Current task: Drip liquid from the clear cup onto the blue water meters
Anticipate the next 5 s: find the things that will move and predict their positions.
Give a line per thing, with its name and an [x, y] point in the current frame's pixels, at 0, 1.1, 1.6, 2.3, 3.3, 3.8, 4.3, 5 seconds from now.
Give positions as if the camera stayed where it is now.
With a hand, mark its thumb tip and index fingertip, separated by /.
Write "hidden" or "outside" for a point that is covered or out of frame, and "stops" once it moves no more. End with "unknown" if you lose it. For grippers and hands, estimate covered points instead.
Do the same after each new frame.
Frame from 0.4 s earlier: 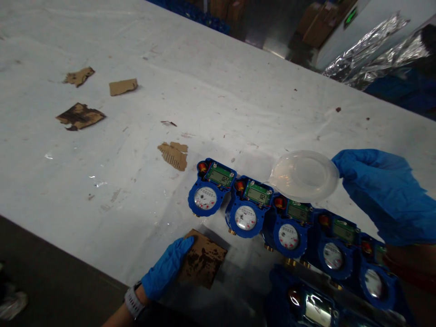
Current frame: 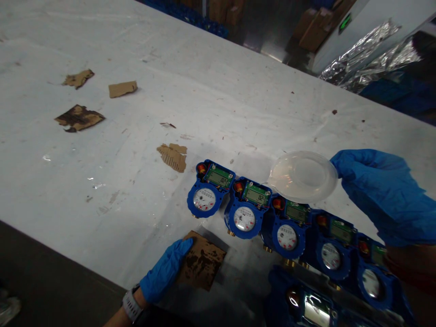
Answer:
right hand: [332, 168]/[343, 176] [336, 168]/[349, 177] [336, 167]/[347, 175] [334, 165]/[354, 177] [331, 166]/[337, 168] [337, 169]/[346, 170] [336, 169]/[342, 168] [333, 167]/[341, 166]

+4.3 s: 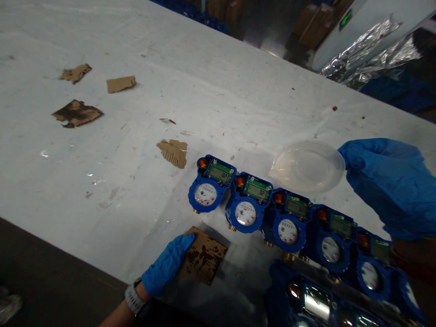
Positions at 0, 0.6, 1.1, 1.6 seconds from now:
right hand: [338, 161]/[345, 160] [335, 160]/[343, 158] [338, 162]/[348, 164] [344, 166]/[356, 165]

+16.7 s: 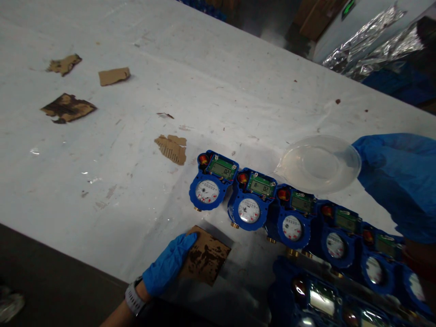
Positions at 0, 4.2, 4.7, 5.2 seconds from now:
stained square cardboard piece: [206, 256] [204, 258] [212, 268] hidden
left hand: [181, 256]/[193, 240] [178, 257]/[191, 239] [197, 266]/[210, 214] unknown

